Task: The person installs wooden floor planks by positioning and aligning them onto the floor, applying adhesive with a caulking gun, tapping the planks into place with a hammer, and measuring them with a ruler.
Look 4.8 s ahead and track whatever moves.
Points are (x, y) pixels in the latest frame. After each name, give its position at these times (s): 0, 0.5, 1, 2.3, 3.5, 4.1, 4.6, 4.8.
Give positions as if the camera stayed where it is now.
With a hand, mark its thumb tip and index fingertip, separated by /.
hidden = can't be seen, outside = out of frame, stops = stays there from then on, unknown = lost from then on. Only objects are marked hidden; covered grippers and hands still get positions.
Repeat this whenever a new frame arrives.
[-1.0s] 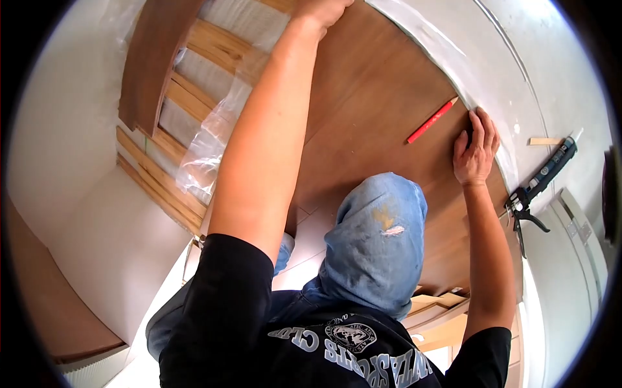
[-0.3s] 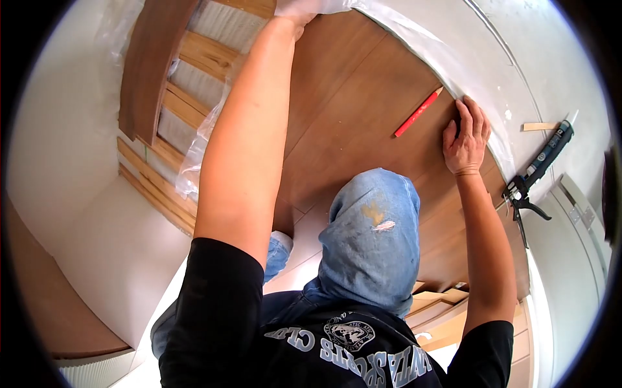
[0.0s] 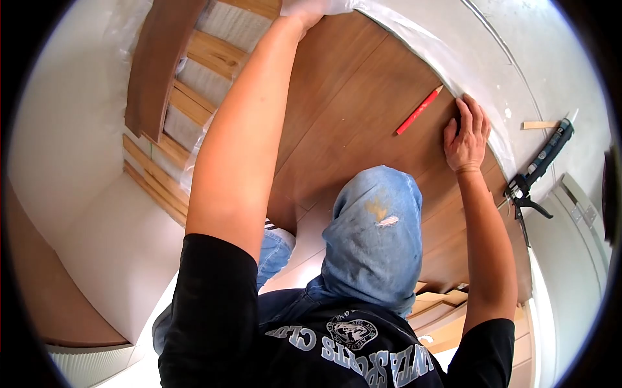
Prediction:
claw hammer with yellow-green handle: hidden hidden (212, 250) (212, 250) (223, 256) (225, 254) (221, 258) (205, 253)
left hand: (345, 0)/(340, 5) outside (289, 90)/(273, 77) (177, 363)/(173, 352) (230, 272)/(222, 267) (233, 272)/(225, 267) (228, 275)/(220, 270) (220, 279)/(209, 271)

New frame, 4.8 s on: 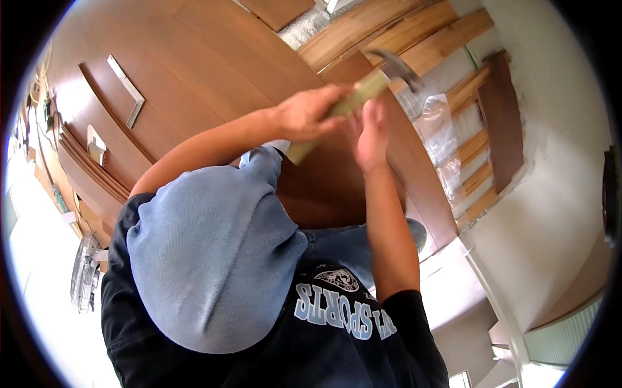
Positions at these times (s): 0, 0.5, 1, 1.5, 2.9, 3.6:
claw hammer with yellow-green handle: (369, 86) (422, 76) (416, 69) (415, 53) (420, 60) (420, 60)
left hand: (335, 116)/(346, 87) (331, 142)/(347, 108) (323, 144)/(342, 110) (324, 133)/(341, 107) (216, 226)/(217, 218) (157, 180)/(160, 170)
right hand: (368, 105)/(378, 94) (414, 86)/(424, 79) (409, 76)/(416, 68) (427, 104)/(429, 89) (419, 233)/(425, 219) (348, 172)/(350, 162)

